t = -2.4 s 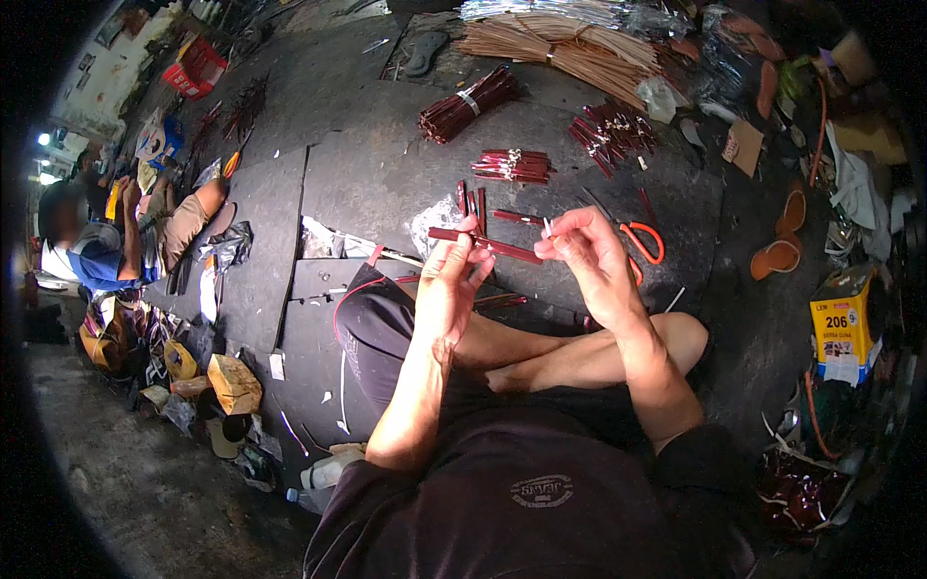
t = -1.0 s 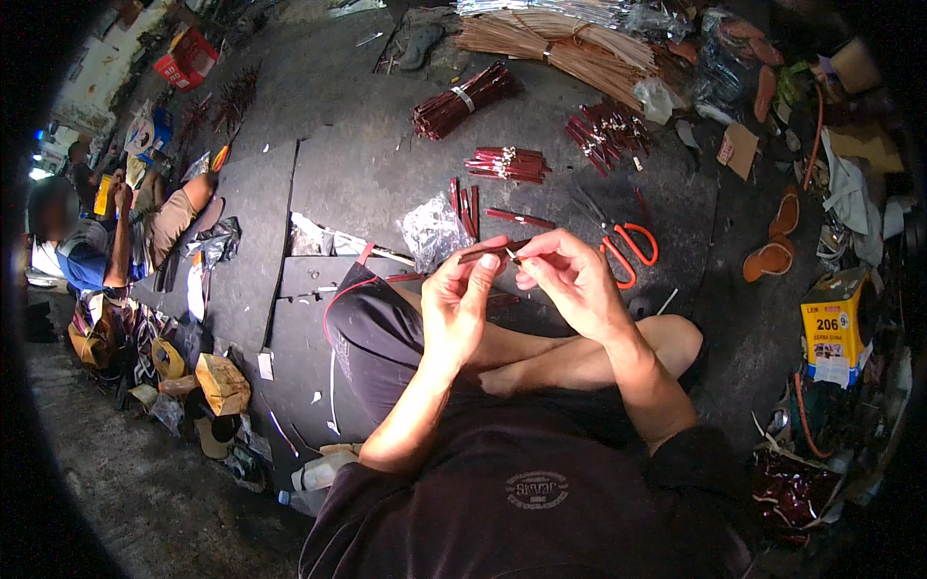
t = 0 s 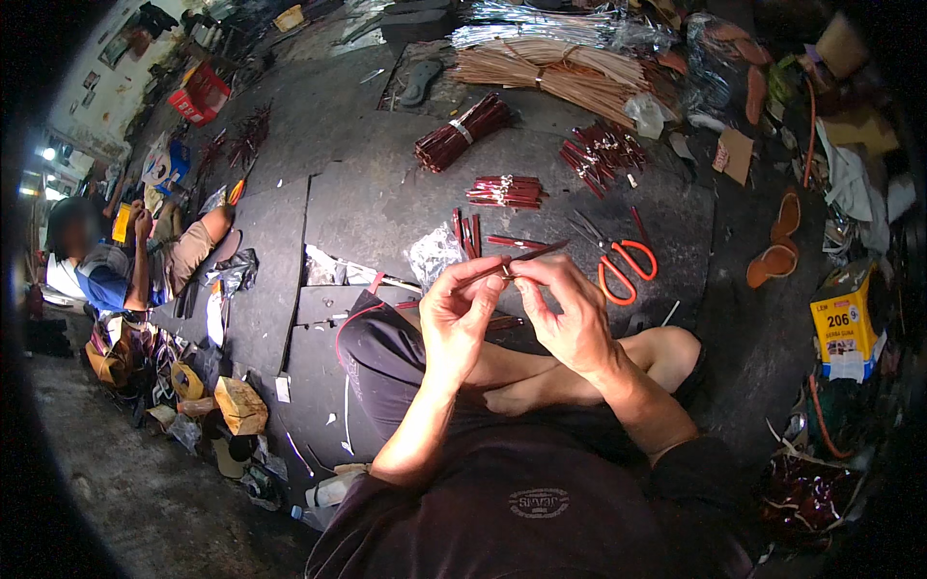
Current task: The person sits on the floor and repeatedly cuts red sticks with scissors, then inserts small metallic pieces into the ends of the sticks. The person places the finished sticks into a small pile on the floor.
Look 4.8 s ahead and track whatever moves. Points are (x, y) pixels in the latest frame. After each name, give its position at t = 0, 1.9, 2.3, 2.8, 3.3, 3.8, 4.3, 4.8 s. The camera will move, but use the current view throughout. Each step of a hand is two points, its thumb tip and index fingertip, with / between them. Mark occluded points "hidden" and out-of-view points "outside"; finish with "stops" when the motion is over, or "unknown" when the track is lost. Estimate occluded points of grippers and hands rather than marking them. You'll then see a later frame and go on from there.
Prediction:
dark red strap: (510, 263) (511, 263) (508, 265) (506, 286) (511, 271) (508, 266) (509, 271) (499, 284)
left hand: (497, 284)/(493, 262) (501, 288)/(489, 273) (504, 285)/(492, 271) (502, 297)/(492, 282) (497, 288)/(492, 274) (497, 288)/(493, 264) (497, 291)/(494, 267) (499, 308)/(495, 284)
right hand: (525, 282)/(521, 266) (517, 288)/(516, 273) (521, 284)/(523, 264) (517, 307)/(518, 282) (519, 292)/(517, 281) (510, 296)/(516, 281) stops

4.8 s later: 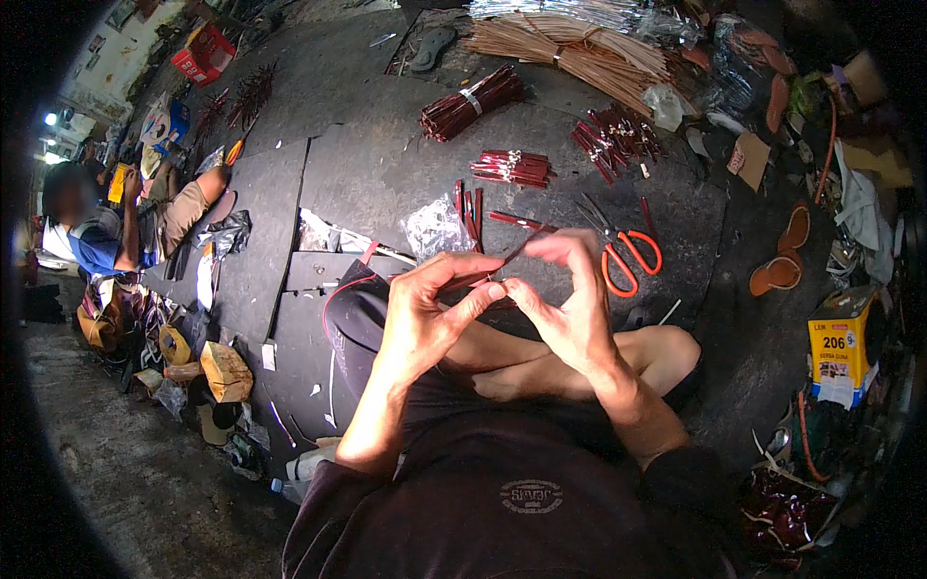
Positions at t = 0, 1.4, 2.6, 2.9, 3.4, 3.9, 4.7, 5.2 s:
left hand: (498, 292)/(495, 265) (476, 264)/(485, 256) (507, 278)/(501, 264) (503, 268)/(497, 259) (500, 261)/(500, 253) (496, 260)/(497, 249) (486, 251)/(496, 244) (504, 274)/(502, 263)
right hand: (513, 284)/(526, 255) (536, 273)/(522, 266) (525, 280)/(526, 288) (519, 275)/(526, 274) (524, 269)/(522, 271) (521, 270)/(522, 270) (523, 270)/(526, 260) (530, 281)/(527, 271)

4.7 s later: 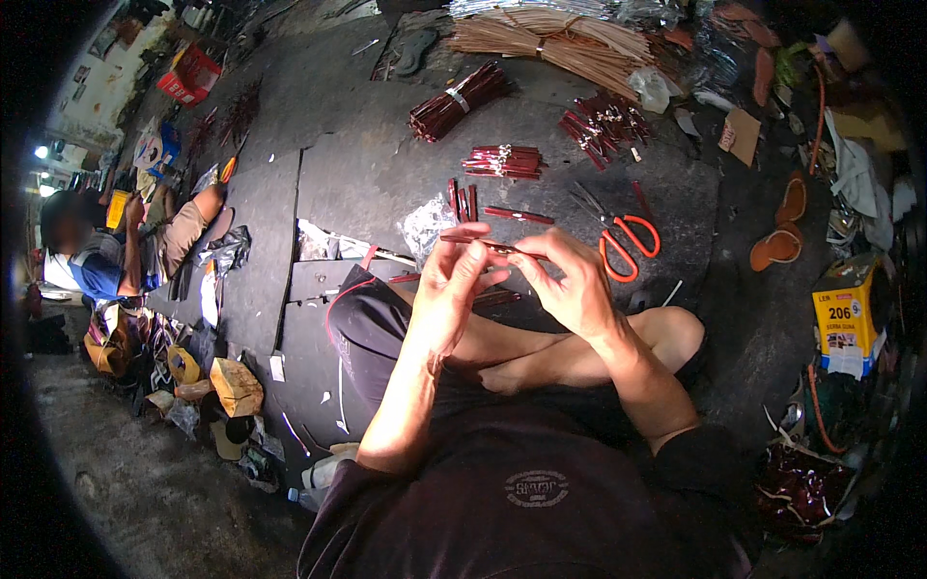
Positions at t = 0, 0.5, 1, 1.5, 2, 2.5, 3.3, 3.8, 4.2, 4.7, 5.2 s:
dark red strap: (497, 248) (511, 265) (508, 261) (505, 260) (509, 256) (507, 259) (495, 268) (493, 261) (502, 258) (504, 251) (504, 209)
small silver metal clasp: (500, 249) (505, 255) (510, 261) (507, 258) (511, 254) hidden hidden (495, 261) (505, 259) (500, 250) (505, 206)
left hand: (481, 245)/(491, 238) (501, 267)/(499, 255) (494, 259)/(494, 248) (496, 259)/(497, 250) (502, 263)/(498, 251) (507, 265)/(501, 250) (493, 272)/(455, 216) (486, 261)/(444, 207) (499, 257)/(476, 219) (446, 251)/(455, 239) (466, 239)/(481, 232)
right hand: (519, 261)/(522, 251) (528, 272)/(523, 262) (523, 273)/(519, 261) (520, 265)/(520, 261) (517, 262)/(515, 257) (520, 269)/(520, 264) (512, 270)/(511, 261) (515, 273)/(510, 245) (519, 266)/(515, 253) (564, 233)/(550, 229) (538, 237)/(520, 230)

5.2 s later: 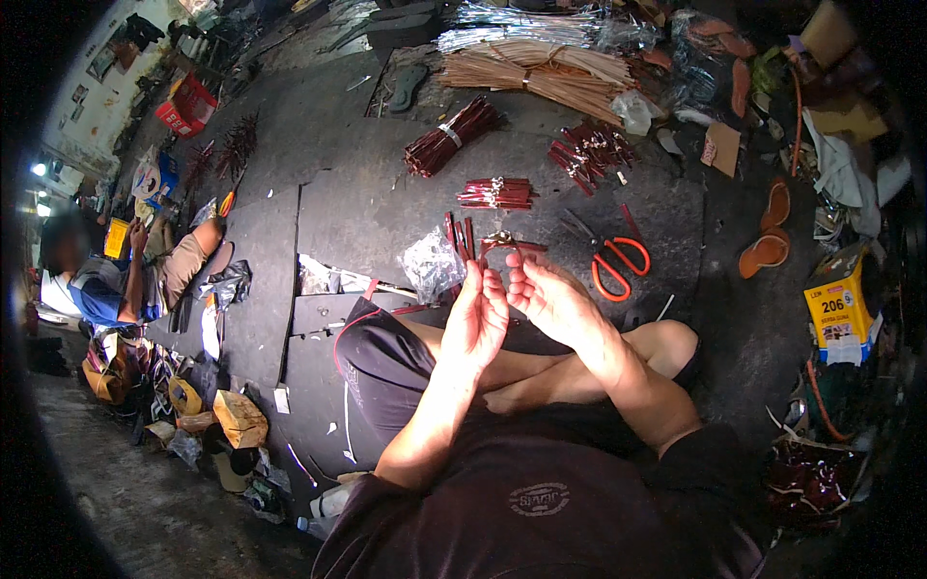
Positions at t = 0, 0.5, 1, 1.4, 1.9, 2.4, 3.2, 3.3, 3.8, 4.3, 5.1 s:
dark red strap: (500, 239) (462, 272) (474, 158) (503, 176) (492, 176) (492, 176) hidden hidden hidden hidden hidden
small silver metal clasp: (501, 236) (463, 271) (470, 157) (502, 175) (491, 175) hidden hidden hidden hidden hidden hidden
plain dark red strip: hidden hidden (475, 282) (475, 282) (475, 282) (479, 269) (446, 259) (464, 256) (507, 228) (511, 251) (514, 254)
left hand: (465, 270)/(478, 262) (443, 268)/(446, 253) (388, 270)/(382, 256) (402, 263)/(397, 251) (437, 239)/(432, 232) (462, 256)/(463, 268) (411, 229)/(417, 244) (409, 219)/(416, 229) (458, 227)/(462, 217) (473, 246)/(472, 243) (518, 294)/(506, 258)
right hand: (532, 264)/(515, 258) (514, 270)/(511, 272) (510, 154)/(509, 157) (535, 165)/(541, 164) (504, 266)/(514, 261) (495, 283)/(500, 282) (494, 280)/(498, 282) (511, 272)/(513, 273) (557, 228)/(551, 223) (546, 251)/(543, 250) (548, 257)/(547, 256)

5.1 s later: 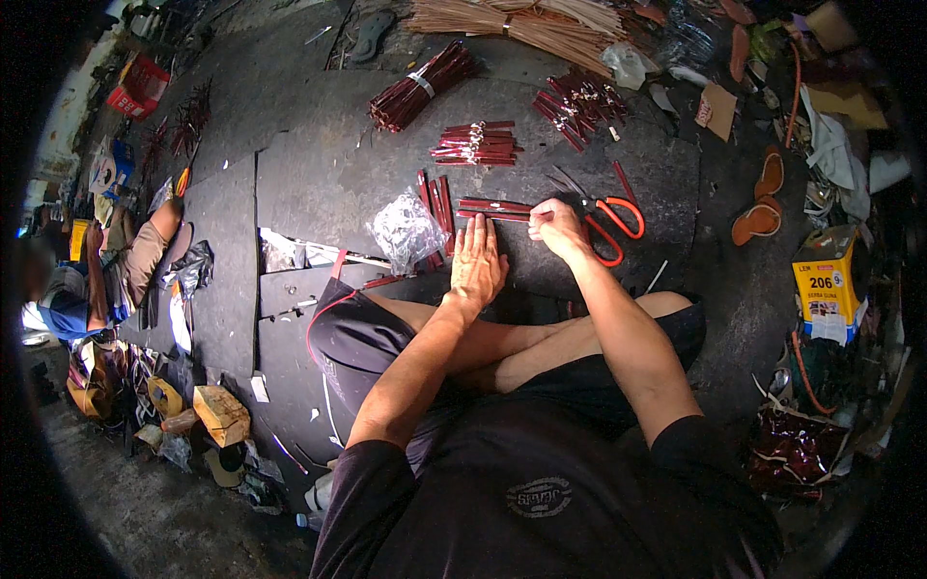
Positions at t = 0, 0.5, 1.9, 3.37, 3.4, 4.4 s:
orange-handled scissors: (601, 213) (601, 213) (539, 251) stops
right hand: (533, 216)/(532, 214) (545, 208)/(546, 209) (550, 207)/(530, 281) stops

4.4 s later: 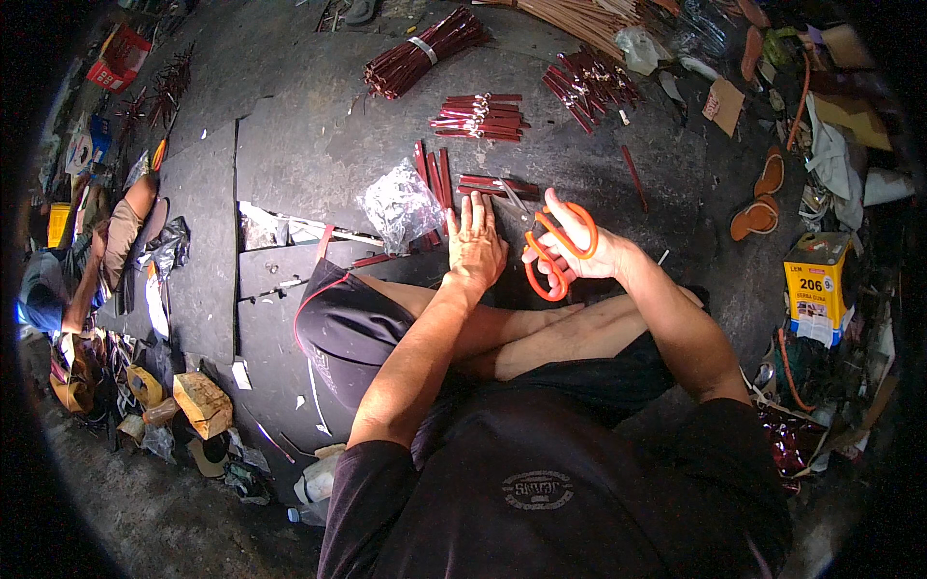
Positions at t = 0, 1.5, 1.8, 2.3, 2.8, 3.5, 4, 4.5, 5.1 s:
orange-handled scissors: (545, 233) (532, 190) (536, 218) (553, 244) (574, 238) (569, 237) (566, 230) (558, 203) (558, 198)
left hand: (502, 242)/(484, 197) (527, 208)/(546, 216) (485, 212)/(478, 210) (490, 204)/(480, 204) (488, 207)/(482, 207) (491, 207)/(483, 207) (488, 206)/(481, 206) (556, 218)/(574, 225) (566, 213)/(582, 218)
right hand: (556, 191)/(533, 262) (517, 142)/(541, 223) (532, 173)/(537, 252) (552, 212)/(556, 275) (588, 192)/(567, 274) (577, 195)/(563, 274) (566, 185)/(568, 267) (544, 150)/(574, 245) (526, 150)/(574, 234)

